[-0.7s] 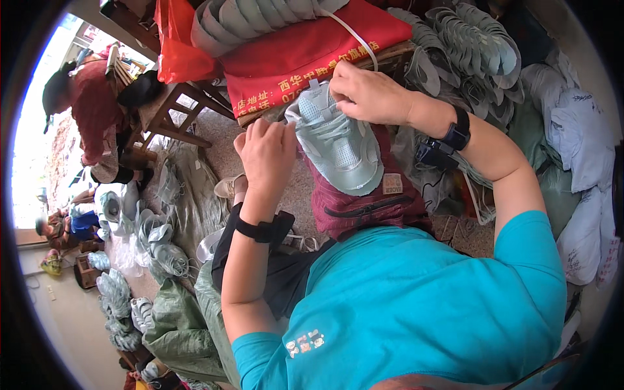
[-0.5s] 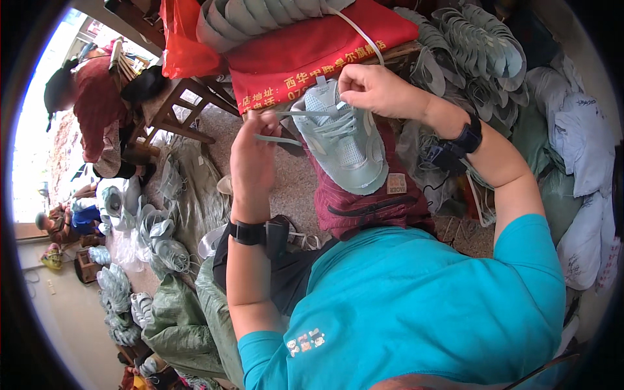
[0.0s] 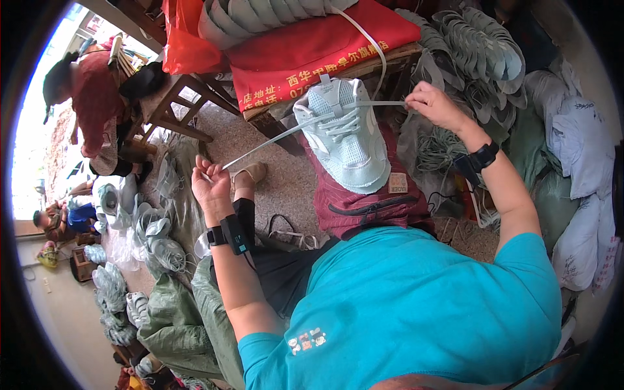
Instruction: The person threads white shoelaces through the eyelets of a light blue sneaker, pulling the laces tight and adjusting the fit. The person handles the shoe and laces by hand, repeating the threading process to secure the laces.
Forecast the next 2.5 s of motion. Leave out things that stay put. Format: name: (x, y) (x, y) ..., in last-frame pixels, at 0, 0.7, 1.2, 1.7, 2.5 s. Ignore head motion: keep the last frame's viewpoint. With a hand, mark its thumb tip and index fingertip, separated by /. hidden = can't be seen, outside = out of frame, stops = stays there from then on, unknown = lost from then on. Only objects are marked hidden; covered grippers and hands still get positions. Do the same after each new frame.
left hand: (191, 167)/(197, 157) (268, 129)/(270, 120) (307, 126)/(312, 133) (311, 128)/(303, 127) (314, 115)/(310, 122)
right hand: (413, 102)/(410, 102) (402, 81)/(397, 73) (367, 103)/(367, 110) (366, 101)/(368, 101) (369, 103)/(360, 91)

